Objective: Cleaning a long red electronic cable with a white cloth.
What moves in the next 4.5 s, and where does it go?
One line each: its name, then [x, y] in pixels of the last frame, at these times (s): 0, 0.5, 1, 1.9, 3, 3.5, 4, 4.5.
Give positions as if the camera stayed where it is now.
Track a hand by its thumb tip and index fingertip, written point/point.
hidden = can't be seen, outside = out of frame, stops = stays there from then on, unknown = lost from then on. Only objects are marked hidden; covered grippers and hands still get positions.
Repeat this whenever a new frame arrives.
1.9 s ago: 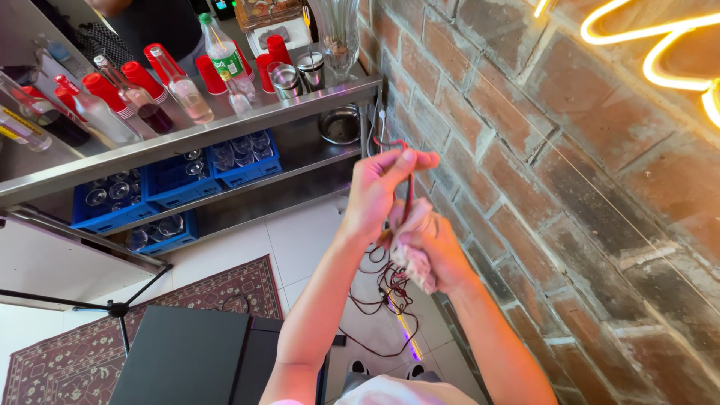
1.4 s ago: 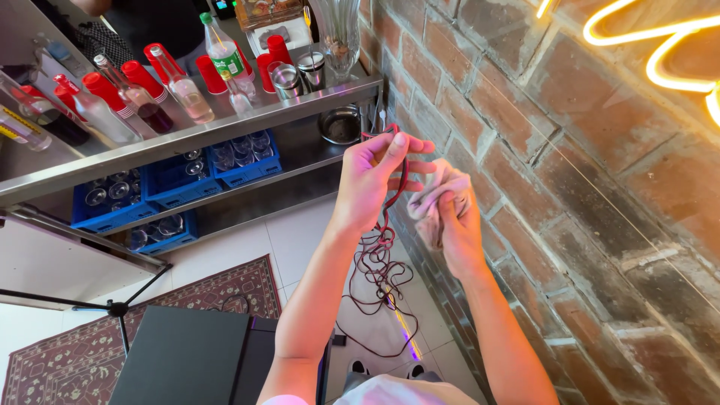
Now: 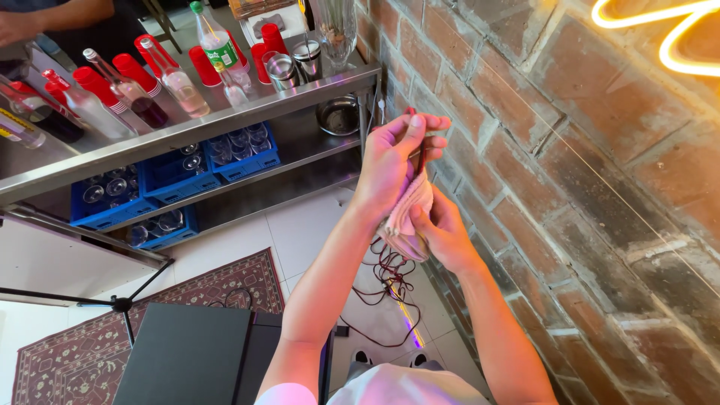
long red and black cable: [421, 161] [398, 163] [429, 132] [416, 156] [413, 176] [413, 188] [429, 177] [404, 175]
white cloth: [409, 216] [404, 229] [435, 201] [439, 209] [425, 230] [422, 239] [437, 225] [418, 246]
left hand: [415, 117]/[434, 123] [381, 87]/[401, 93] [436, 137]/[450, 144] [383, 94]/[419, 107] [388, 139]/[413, 150] [405, 160]/[419, 168] [418, 163]/[439, 169] [382, 122]/[401, 129]
right hand: [414, 202]/[403, 185] [421, 215]/[402, 217] [457, 177]/[427, 180] [468, 187]/[439, 184] [449, 208]/[419, 211] [444, 219]/[415, 228] [460, 209]/[430, 208] [442, 231]/[416, 231]

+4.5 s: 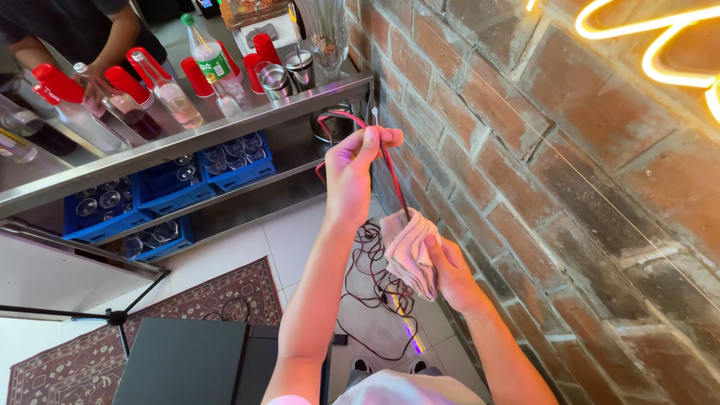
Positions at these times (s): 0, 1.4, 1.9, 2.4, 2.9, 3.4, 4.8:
long red and black cable: [395, 182] [400, 170] [403, 190] [383, 179] [377, 202] [385, 194] [434, 172]
white cloth: [411, 252] [424, 233] [407, 245] [412, 257] [406, 251] [413, 249] [408, 247]
left hand: [372, 132]/[390, 138] [417, 187]/[431, 188] [389, 163]/[404, 163] [389, 182]/[405, 175] [395, 209]/[414, 212] [364, 180]/[387, 179] [411, 186]/[418, 179]
right hand: [434, 237]/[408, 237] [451, 215]/[419, 217] [434, 231]/[404, 228] [433, 239]/[407, 241] [432, 236]/[406, 240] [440, 234]/[409, 226] [403, 241]/[395, 220]

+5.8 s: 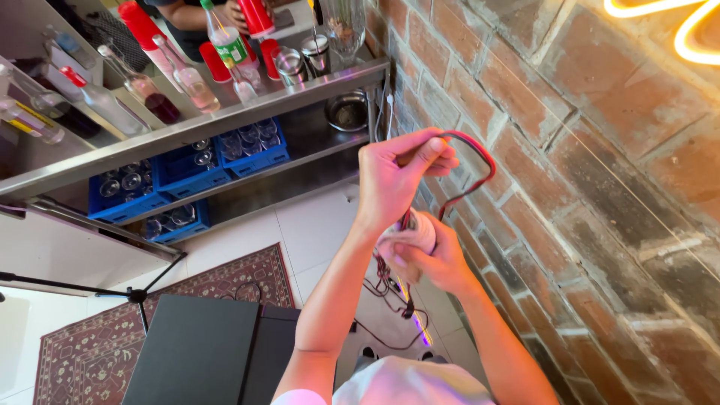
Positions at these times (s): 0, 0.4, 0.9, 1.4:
long red and black cable: [467, 141] [413, 235] [430, 210] [393, 181]
white cloth: [407, 239] [455, 192] [482, 157] [436, 193]
left hand: [433, 142]/[441, 131] [411, 202]/[427, 190] [420, 223]/[430, 223] [396, 195]/[405, 188]
right hand: [401, 248]/[402, 218] [461, 182]/[458, 148] [490, 147]/[488, 126] [441, 191]/[429, 177]

